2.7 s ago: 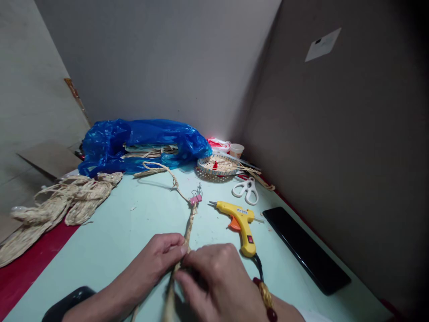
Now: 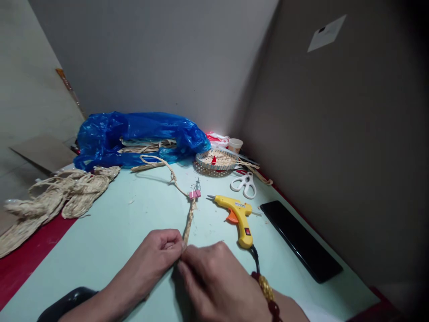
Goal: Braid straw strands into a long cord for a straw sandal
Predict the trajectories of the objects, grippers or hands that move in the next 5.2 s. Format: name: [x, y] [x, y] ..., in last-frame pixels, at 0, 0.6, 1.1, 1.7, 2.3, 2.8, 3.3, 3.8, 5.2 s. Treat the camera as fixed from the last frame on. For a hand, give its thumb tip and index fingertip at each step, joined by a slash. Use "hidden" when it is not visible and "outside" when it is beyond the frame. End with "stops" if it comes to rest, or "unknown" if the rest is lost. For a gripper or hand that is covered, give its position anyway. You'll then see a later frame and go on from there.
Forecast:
braided straw cord: [187, 231] [184, 227] [185, 227] [185, 228] [186, 226] [189, 229] [192, 233] [190, 239] [190, 241]
left hand: [190, 243]/[176, 256] [188, 241]/[180, 256] [187, 246]/[173, 267] [174, 279]/[190, 265] [178, 247]/[176, 255] [190, 249]/[189, 252] [190, 249]/[187, 267] [190, 253]/[181, 268] [185, 270]/[177, 295]
right hand: [183, 270]/[188, 281] [186, 238]/[186, 249] [182, 244]/[187, 255] [189, 245]/[186, 259] [183, 248]/[185, 252] [189, 251]/[188, 256] [194, 251]/[194, 262] [200, 256]/[199, 265] [193, 255]/[188, 275]

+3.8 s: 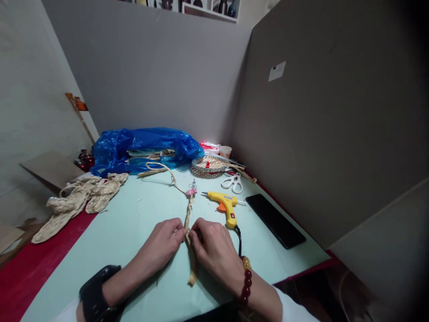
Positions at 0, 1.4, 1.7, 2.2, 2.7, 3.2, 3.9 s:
left hand: [187, 229]/[181, 240] [184, 238]/[179, 255] [185, 259]/[190, 272] [190, 227]/[187, 236] [188, 233]/[181, 241] [185, 230]/[179, 242] [185, 237]/[176, 252]
right hand: [195, 231]/[195, 239] [189, 229]/[186, 243] [186, 230]/[181, 244] [187, 229]/[181, 244] [193, 237]/[192, 251] [179, 258]/[174, 256] [186, 232]/[185, 245]

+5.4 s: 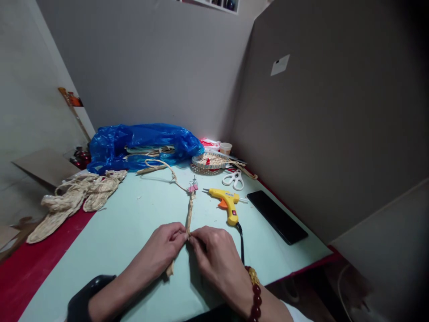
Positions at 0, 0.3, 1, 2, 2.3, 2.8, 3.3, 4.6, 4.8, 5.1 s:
left hand: [191, 234]/[186, 244] [190, 236]/[180, 246] [190, 233]/[184, 246] [181, 240]/[176, 252] [184, 260]/[192, 253] [193, 266]/[195, 259] [191, 230]/[185, 243] [189, 237]/[186, 250] [185, 240]/[177, 258] [184, 246]/[177, 269]
right hand: [197, 238]/[195, 252] [194, 249]/[189, 259] [186, 235]/[185, 247] [190, 236]/[190, 244] [189, 236]/[186, 243] [190, 232]/[191, 240] [189, 235]/[188, 246] [184, 234]/[184, 252] [187, 235]/[185, 247] [190, 237]/[188, 253]

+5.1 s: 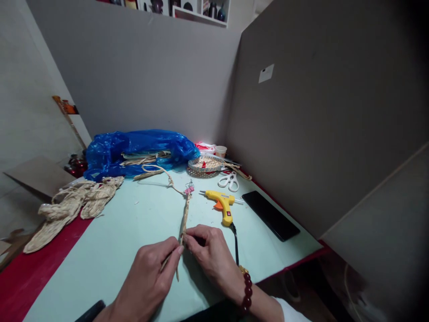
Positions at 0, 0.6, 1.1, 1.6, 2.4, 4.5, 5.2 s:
left hand: [182, 247]/[175, 269] [183, 238]/[182, 246] [191, 239]/[184, 247] [192, 242]/[182, 257] [191, 243]/[188, 256] [183, 243]/[184, 241] [189, 246]/[184, 261]
right hand: [188, 238]/[186, 254] [190, 237]/[186, 252] [191, 241]/[188, 252] [195, 248]/[194, 258] [194, 256]/[183, 244] [189, 243]/[183, 251] [194, 250]/[194, 263]

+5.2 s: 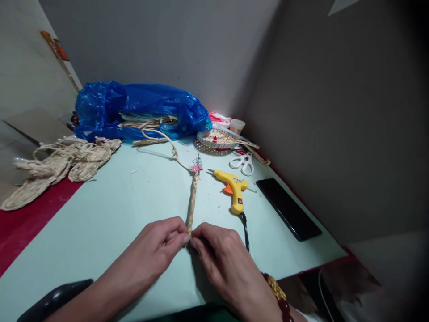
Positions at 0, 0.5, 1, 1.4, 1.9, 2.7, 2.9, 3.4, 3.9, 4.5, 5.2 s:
braided straw cord: [192, 207] [189, 210] [185, 214] [188, 209] [186, 211] [186, 210] [187, 212] [189, 213] [190, 212] [189, 214] [181, 226]
left hand: [190, 233]/[182, 249] [188, 238]/[182, 253] [193, 242]/[181, 251] [190, 244]/[185, 252] [172, 253]/[168, 262] [178, 278]/[191, 261] [167, 244]/[169, 223] [184, 242]/[182, 241] [185, 238]/[177, 250] [187, 250]/[176, 259] [187, 256]/[179, 262]
right hand: [196, 239]/[195, 253] [199, 248]/[191, 252] [192, 266]/[186, 249] [184, 238]/[175, 240] [185, 238]/[175, 244] [185, 242]/[176, 255] [188, 244]/[173, 254] [191, 245]/[183, 259] [191, 248]/[185, 256] [189, 255]/[184, 262] [201, 239]/[191, 243]

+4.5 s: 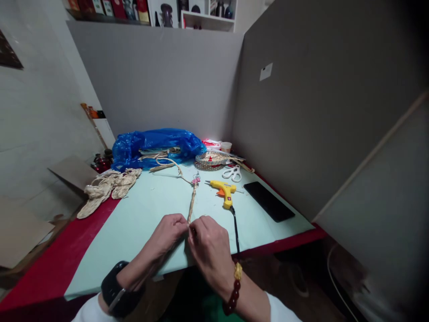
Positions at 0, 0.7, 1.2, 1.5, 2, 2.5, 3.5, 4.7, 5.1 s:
braided straw cord: [192, 205] [187, 208] [189, 208] [190, 207] [190, 206] [192, 206] [192, 186] hidden hidden
left hand: [192, 226]/[186, 231] [191, 223]/[188, 231] [186, 227]/[184, 240] [185, 234]/[190, 243] [184, 248]/[194, 242] [178, 212]/[186, 209] [196, 195]/[195, 207] unknown
right hand: [194, 231]/[192, 236] [198, 212]/[194, 220] [189, 224]/[189, 230] [189, 223]/[184, 226] [190, 223]/[183, 226] [192, 224]/[190, 234] [203, 199]/[203, 203] [233, 203]/[227, 195] [236, 211]/[227, 195]

